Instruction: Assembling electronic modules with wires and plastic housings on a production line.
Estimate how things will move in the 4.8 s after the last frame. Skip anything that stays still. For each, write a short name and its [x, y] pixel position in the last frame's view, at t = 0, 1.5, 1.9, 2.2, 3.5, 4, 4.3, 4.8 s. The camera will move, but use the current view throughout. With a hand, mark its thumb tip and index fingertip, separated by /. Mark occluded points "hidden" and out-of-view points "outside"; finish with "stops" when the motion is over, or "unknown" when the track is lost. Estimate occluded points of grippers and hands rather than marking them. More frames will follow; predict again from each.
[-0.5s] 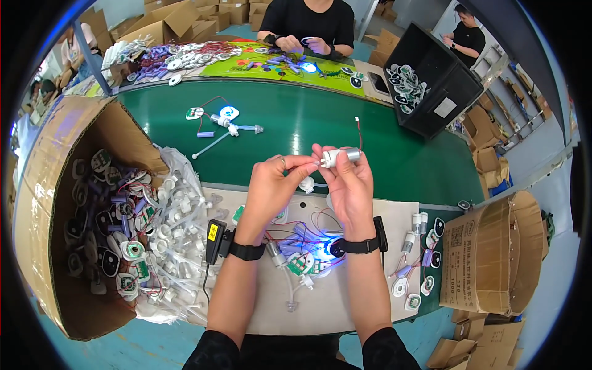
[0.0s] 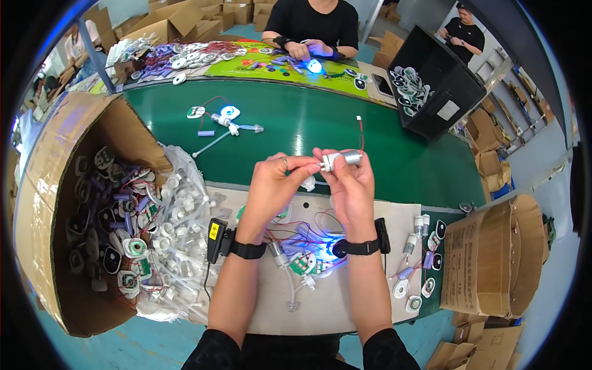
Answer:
small pump motor with tubing and red wire: [341, 160] [435, 185] [438, 186] [440, 186] [363, 225] [362, 237] stops
green circuit board in white housing: [302, 264] [302, 264] [302, 264] [302, 264] [311, 211] [315, 214] [317, 216] [323, 220]
left hand: [314, 169]/[315, 161] [278, 199]/[270, 190] [253, 198]/[245, 191] [293, 236]/[284, 231] [321, 221]/[323, 211] [326, 229]/[326, 220] [327, 231]/[327, 222] [322, 224]/[323, 203]
right hand: [343, 157]/[342, 152] [461, 168]/[449, 167] [461, 164]/[456, 157] [465, 163]/[458, 156] [364, 211]/[364, 203] [342, 229]/[342, 221] [337, 231]/[336, 223] [342, 226]/[341, 220]

